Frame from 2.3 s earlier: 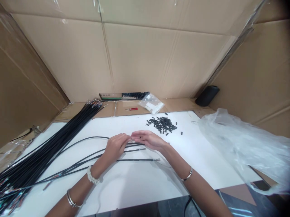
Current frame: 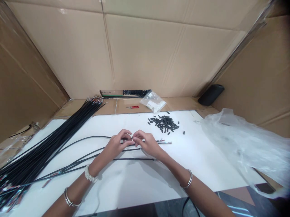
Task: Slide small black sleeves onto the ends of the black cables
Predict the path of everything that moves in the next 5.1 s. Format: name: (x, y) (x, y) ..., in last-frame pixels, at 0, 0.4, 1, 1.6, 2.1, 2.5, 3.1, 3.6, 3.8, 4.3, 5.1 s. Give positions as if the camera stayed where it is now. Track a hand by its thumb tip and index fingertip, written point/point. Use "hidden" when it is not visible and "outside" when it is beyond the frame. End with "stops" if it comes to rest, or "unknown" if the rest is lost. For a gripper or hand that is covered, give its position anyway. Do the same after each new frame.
black cable: (77, 142) (75, 144) (76, 145) (77, 146) (76, 146) (77, 145) (77, 149) (89, 146) stops
left hand: (132, 141)/(131, 136) (127, 136)/(129, 139) (124, 135)/(125, 137) (125, 136)/(126, 138) (126, 137)/(127, 137) (132, 142)/(134, 142) (128, 138)/(128, 139) (96, 122)/(95, 119) (88, 124)/(85, 121) (85, 123)/(84, 122) (99, 119)/(99, 118)
right hand: (134, 138)/(133, 139) (138, 134)/(137, 135) (140, 130)/(140, 133) (138, 134)/(138, 136) (139, 133)/(138, 139) (134, 138)/(135, 145) (140, 132)/(141, 139) (162, 122)/(162, 124) (159, 124)/(160, 125) (158, 124)/(159, 124) (152, 122)/(155, 121)

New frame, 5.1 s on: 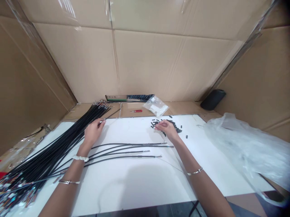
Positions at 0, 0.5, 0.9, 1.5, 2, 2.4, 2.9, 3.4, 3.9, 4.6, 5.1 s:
black cable: (72, 146) (84, 152) (87, 150) (92, 145) (93, 142) (94, 142) (94, 142) (92, 143) stops
left hand: (105, 122)/(105, 122) (132, 139)/(135, 139) (131, 139)/(134, 139) (144, 137)/(145, 138) (140, 137)/(139, 138) (139, 139)/(143, 137) (140, 138)/(142, 137) (139, 136)/(141, 138) stops
right hand: (156, 125)/(158, 125) (153, 126)/(154, 130) (146, 130)/(148, 140) (145, 131)/(148, 139) (144, 133)/(147, 141) (144, 133)/(147, 142) (144, 134)/(146, 141) (147, 138)/(142, 135) (144, 137)/(141, 136) stops

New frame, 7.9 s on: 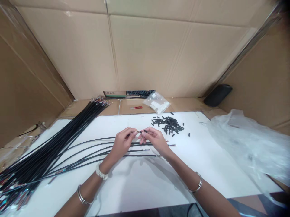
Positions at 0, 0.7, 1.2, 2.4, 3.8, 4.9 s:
left hand: (136, 133)/(138, 136) (136, 135)/(139, 136) (135, 136)/(139, 137) (133, 138)/(133, 142) (135, 138)/(136, 140) (137, 136)/(135, 141)
right hand: (143, 133)/(142, 134) (143, 134)/(141, 134) (143, 135)/(140, 135) (140, 137)/(140, 141) (147, 135)/(144, 135) (141, 138)/(140, 141)

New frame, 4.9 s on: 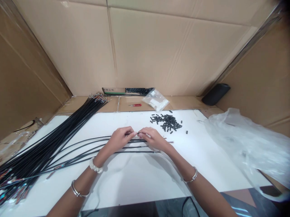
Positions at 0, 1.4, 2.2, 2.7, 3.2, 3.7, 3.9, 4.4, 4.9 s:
right hand: (140, 134)/(139, 138) (139, 135)/(138, 141) (139, 136)/(139, 143) (140, 135)/(138, 137) (140, 137)/(140, 140) (141, 136)/(143, 146) (142, 133)/(144, 141) stops

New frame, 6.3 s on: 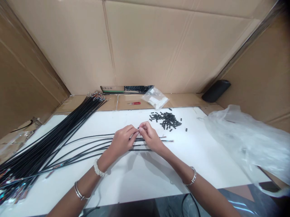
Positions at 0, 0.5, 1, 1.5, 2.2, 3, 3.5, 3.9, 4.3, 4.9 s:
left hand: (137, 133)/(139, 135) (138, 133)/(140, 133) (134, 129)/(135, 130) (135, 129)/(136, 131) (135, 132)/(137, 132) (133, 132)/(134, 135) (132, 133)/(132, 137) (129, 131)/(128, 136) (130, 133)/(129, 137) (132, 132)/(132, 134)
right hand: (141, 128)/(140, 129) (141, 128)/(140, 129) (140, 127)/(140, 128) (141, 128)/(140, 128) (140, 130)/(139, 131) (140, 131)/(138, 133) (140, 130)/(139, 133) (143, 127)/(141, 130) (139, 130)/(139, 133) (140, 129)/(142, 136)

